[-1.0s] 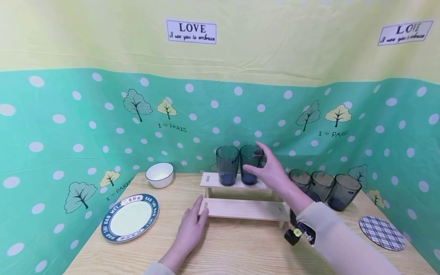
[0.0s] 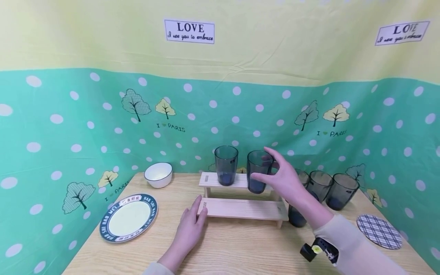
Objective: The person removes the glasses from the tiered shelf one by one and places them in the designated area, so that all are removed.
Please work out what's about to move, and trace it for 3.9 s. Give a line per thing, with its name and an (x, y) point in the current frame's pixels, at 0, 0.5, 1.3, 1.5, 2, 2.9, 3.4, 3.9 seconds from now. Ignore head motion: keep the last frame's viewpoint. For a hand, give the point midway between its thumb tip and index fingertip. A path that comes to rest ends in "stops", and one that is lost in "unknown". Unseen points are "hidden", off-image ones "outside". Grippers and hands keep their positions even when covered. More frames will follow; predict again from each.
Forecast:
dark translucent drinking glass: (259, 171) (266, 177) (280, 180) (285, 180) (297, 180) (335, 182) (348, 187) (346, 195)
right hand: (257, 160) (264, 165) (279, 167) (284, 166) (297, 167) (338, 169) (353, 173) (350, 182)

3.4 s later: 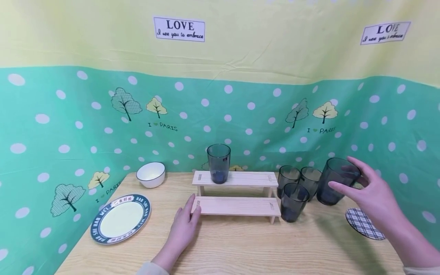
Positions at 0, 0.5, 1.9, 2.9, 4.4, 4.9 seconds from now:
dark translucent drinking glass: (336, 182) (335, 189) hidden (318, 203) hidden (320, 202)
right hand: (340, 168) (339, 177) unknown

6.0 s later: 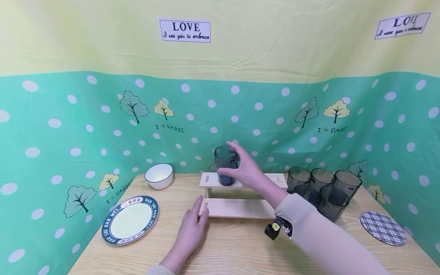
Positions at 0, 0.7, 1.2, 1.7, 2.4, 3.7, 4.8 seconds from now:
dark translucent drinking glass: (226, 166) (227, 172) (232, 181) (245, 188) (276, 194) (354, 198) (368, 206)
right hand: (221, 156) (222, 163) (226, 172) (240, 178) (273, 182) (353, 183) (373, 192)

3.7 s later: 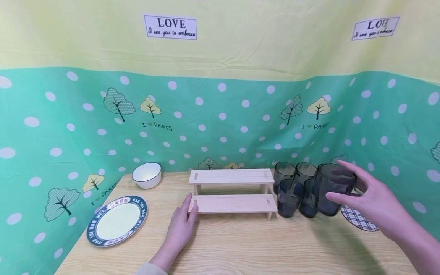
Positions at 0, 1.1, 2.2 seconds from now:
dark translucent drinking glass: (334, 189) (347, 196) (340, 200)
right hand: (333, 175) (352, 183) (341, 188)

